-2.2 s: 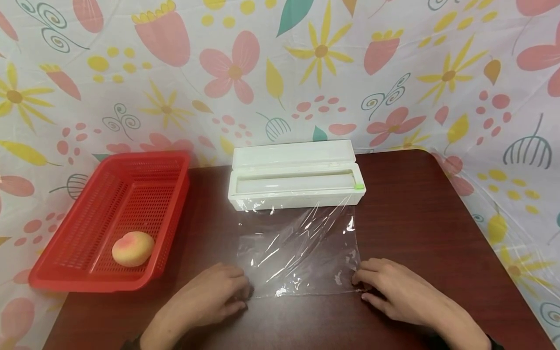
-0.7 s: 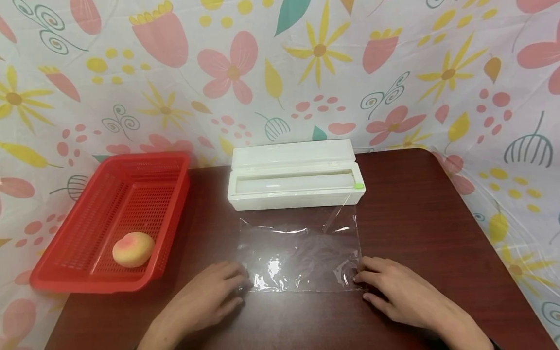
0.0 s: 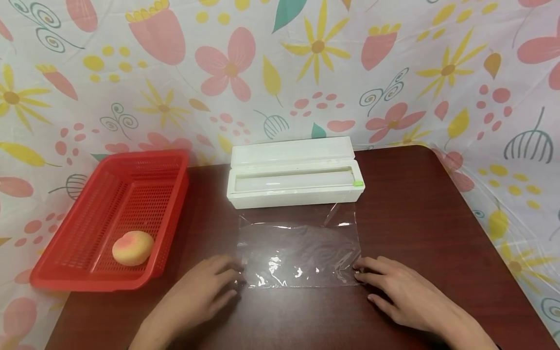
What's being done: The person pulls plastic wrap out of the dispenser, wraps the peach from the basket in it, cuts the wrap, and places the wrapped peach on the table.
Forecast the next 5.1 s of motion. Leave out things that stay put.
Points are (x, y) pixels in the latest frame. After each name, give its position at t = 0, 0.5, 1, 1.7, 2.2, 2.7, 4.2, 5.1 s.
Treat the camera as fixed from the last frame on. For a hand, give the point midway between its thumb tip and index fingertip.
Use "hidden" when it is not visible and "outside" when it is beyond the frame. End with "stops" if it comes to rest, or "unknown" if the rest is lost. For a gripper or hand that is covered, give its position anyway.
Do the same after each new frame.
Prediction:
yellow-pink peach: (133, 248) (133, 248) (133, 248) (133, 248) (136, 246) (135, 245) (135, 216) (207, 225)
left hand: (247, 287) (213, 261) (156, 233) (149, 234) (158, 243) (154, 245) (147, 220) (218, 228)

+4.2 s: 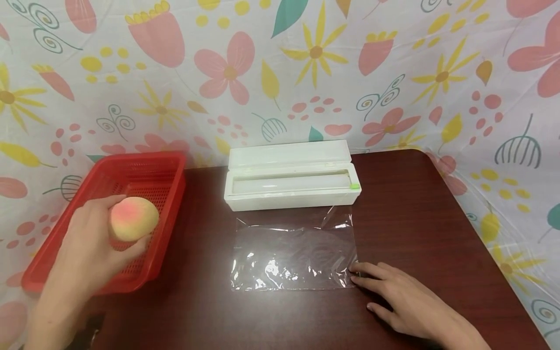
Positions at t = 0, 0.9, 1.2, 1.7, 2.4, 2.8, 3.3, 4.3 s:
yellow-pink peach: (134, 219) (208, 228) (226, 232) (250, 236) (270, 239) (277, 243) (283, 247) (289, 247)
left hand: (145, 222) (217, 230) (236, 234) (260, 238) (280, 242) (287, 246) (294, 249) (300, 249)
right hand: (367, 292) (368, 293) (366, 292) (367, 292) (357, 262) (345, 252) (316, 248) (304, 248)

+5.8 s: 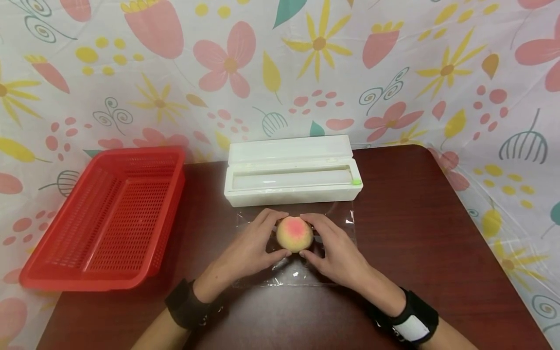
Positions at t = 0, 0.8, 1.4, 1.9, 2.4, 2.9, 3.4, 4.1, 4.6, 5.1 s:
left hand: (298, 235) (298, 236) (297, 237) (298, 237) (297, 237) (290, 233) (276, 248) (259, 288) (250, 288) (248, 286)
right hand: (309, 236) (310, 234) (310, 235) (310, 234) (310, 234) (318, 235) (328, 248) (352, 279) (360, 280) (365, 283)

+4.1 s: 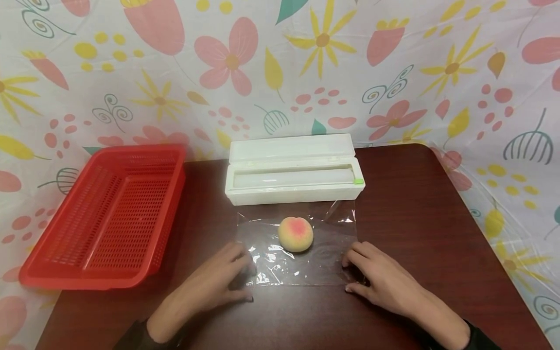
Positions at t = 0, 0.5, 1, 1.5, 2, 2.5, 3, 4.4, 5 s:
clear plastic wrap sheet: (297, 256) (296, 255) (297, 255) (297, 254) (297, 253) (297, 251) (298, 248) (297, 237) (297, 235)
left hand: (260, 288) (251, 287) (248, 285) (247, 283) (247, 276) (241, 270) (242, 264) (248, 240) (251, 235)
right hand: (354, 280) (362, 280) (366, 283) (365, 278) (367, 275) (370, 268) (371, 258) (366, 233) (362, 230)

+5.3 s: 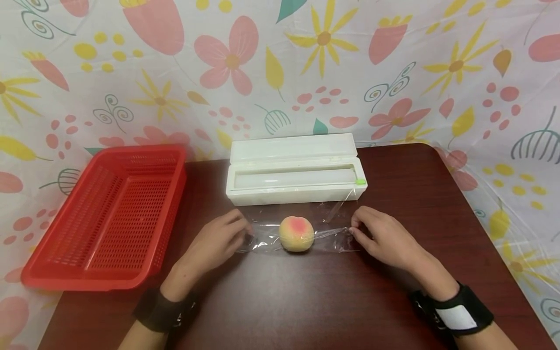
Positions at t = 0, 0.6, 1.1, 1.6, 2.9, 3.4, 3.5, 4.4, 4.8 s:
clear plastic wrap sheet: (298, 236) (298, 236) (299, 236) (301, 235) (314, 233) (302, 227) (300, 226) stops
left hand: (254, 234) (258, 233) (267, 241) (281, 237) (308, 234) (307, 231) (306, 230) (306, 225) (305, 223)
right hand: (363, 230) (359, 228) (358, 229) (358, 231) (359, 222) (319, 237) (314, 238) (308, 236) (307, 233)

